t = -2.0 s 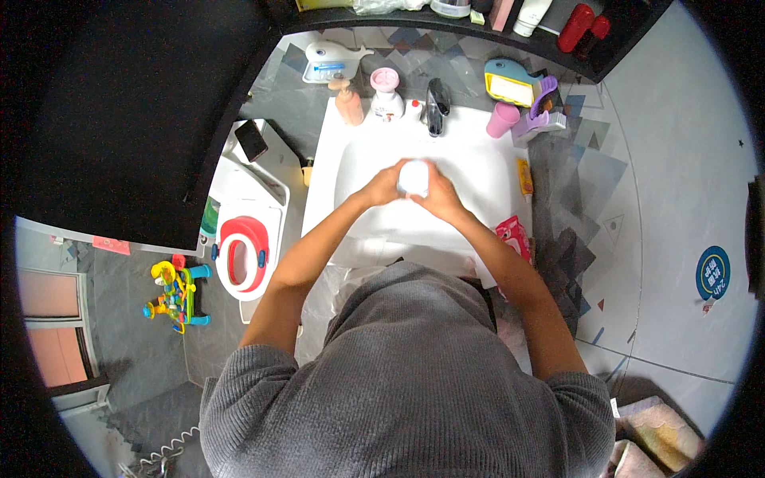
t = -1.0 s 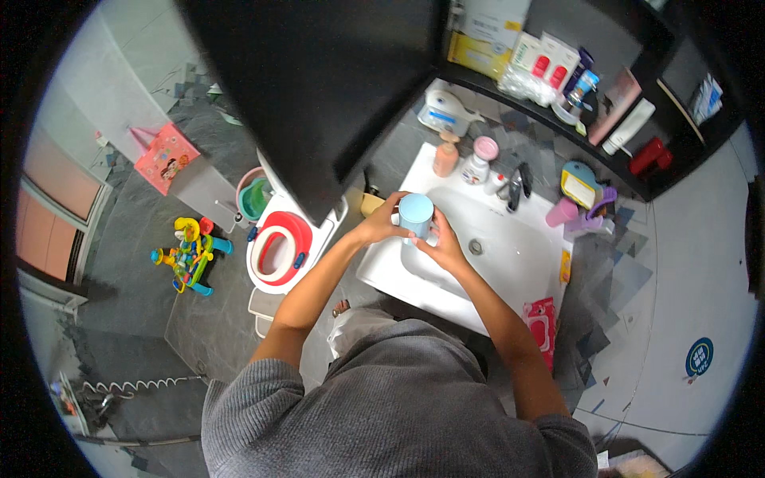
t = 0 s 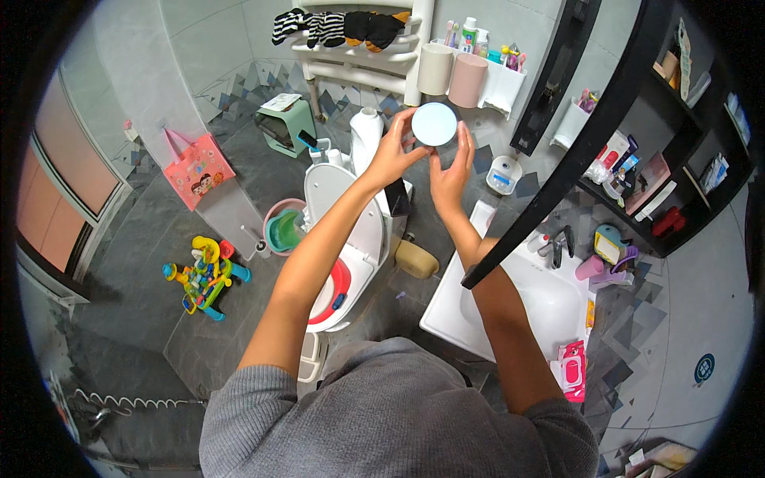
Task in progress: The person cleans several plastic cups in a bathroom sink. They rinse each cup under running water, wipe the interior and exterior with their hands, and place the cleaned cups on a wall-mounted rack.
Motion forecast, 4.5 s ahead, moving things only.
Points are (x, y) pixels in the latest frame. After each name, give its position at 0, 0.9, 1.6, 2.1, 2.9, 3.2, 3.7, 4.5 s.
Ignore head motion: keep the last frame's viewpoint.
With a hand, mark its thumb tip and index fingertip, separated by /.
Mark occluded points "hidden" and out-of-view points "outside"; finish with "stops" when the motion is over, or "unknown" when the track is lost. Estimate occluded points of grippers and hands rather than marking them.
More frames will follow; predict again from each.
light blue plastic cup: (434, 128) (490, 95) (504, 82) (503, 84) (501, 91) (506, 93) (500, 93) hidden
left hand: (431, 151)/(418, 111) (479, 110)/(470, 81) (494, 99)/(481, 76) (479, 102)/(486, 74) (479, 105)/(485, 76) (487, 116)/(490, 86) (463, 179)/(468, 171) (505, 290)/(507, 289)
right hand: (436, 151)/(461, 123) (482, 114)/(513, 94) (497, 108)/(520, 93) (496, 113)/(521, 91) (487, 111)/(513, 89) (495, 117)/(522, 96) (459, 179)/(467, 159) (508, 292)/(518, 275)

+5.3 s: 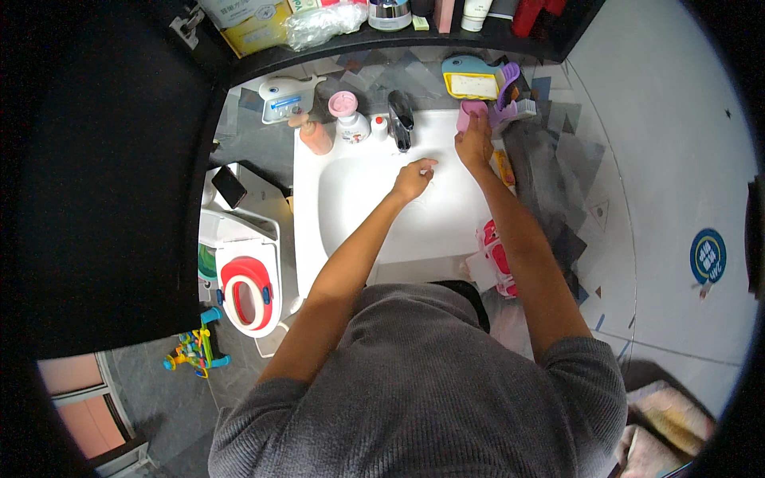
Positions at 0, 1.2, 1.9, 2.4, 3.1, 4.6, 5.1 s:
bright pink plastic cup: (471, 115) (427, 171) (407, 178) (404, 170) (406, 186) (399, 193) (405, 182)
left hand: (430, 172)/(434, 163) (436, 191)/(417, 159) (417, 195)/(398, 178) (414, 186)/(400, 172) (401, 157)/(405, 167) (400, 106)/(373, 117) (410, 121)/(374, 114)
right hand: (460, 134)/(473, 113) (434, 187)/(437, 181) (422, 104)/(416, 97) (419, 125)/(418, 117) (411, 159)/(416, 170) (413, 174)/(408, 179) (424, 172)/(412, 178)

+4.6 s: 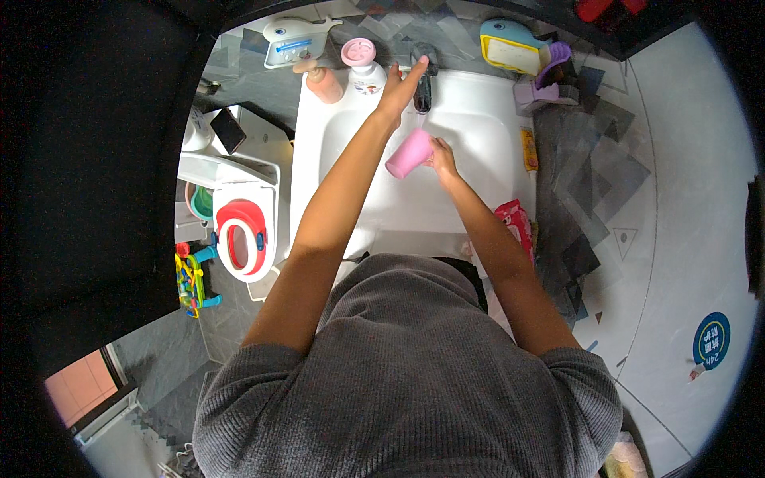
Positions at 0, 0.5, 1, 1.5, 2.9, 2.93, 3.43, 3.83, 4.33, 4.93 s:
bright pink plastic cup: (410, 154) (419, 143) (427, 136) (394, 129) (283, 167) (272, 167) (176, 182) (133, 172) (69, 138) hidden
left hand: (426, 63)/(393, 69) (435, 81)/(395, 66) (419, 154)/(418, 119) (389, 143)/(383, 99) (303, 170)/(288, 140) (292, 170)/(276, 143) (205, 173)/(185, 151) (164, 158)/(143, 138) (96, 112)/(77, 100) unknown
right hand: (429, 135)/(423, 139) (441, 135)/(428, 139) (444, 137)/(427, 137) (402, 143)/(411, 103) (308, 169)/(303, 134) (297, 170)/(292, 135) (205, 173)/(191, 149) (162, 160)/(148, 138) (102, 110)/(90, 90) (103, 49)/(100, 27)

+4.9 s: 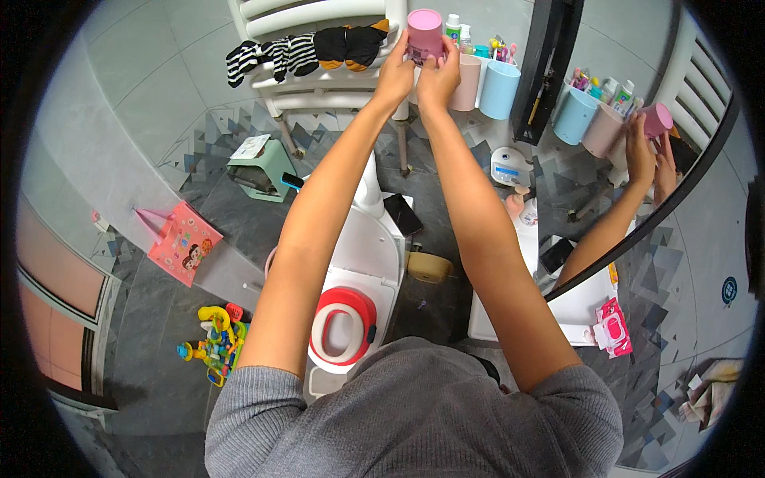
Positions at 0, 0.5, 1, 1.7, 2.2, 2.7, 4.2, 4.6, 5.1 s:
crumpled white wipe: hidden hidden hidden hidden hidden hidden (517, 300) (532, 299) (535, 287)
left hand: (411, 63)/(405, 31) (415, 59)/(410, 27) (419, 60)/(407, 28) (422, 84)/(404, 53) (410, 210)/(401, 185) (462, 283)/(462, 258) (511, 291)/(507, 282) (519, 279)/(516, 273) (521, 286)/(523, 288)
right hand: (429, 57)/(443, 38) (425, 59)/(439, 34) (423, 60)/(439, 35) (436, 86)/(442, 57) (425, 207)/(420, 181) (468, 279)/(468, 259) (521, 289)/(510, 291) (536, 278)/(532, 283) (550, 263)/(544, 272)

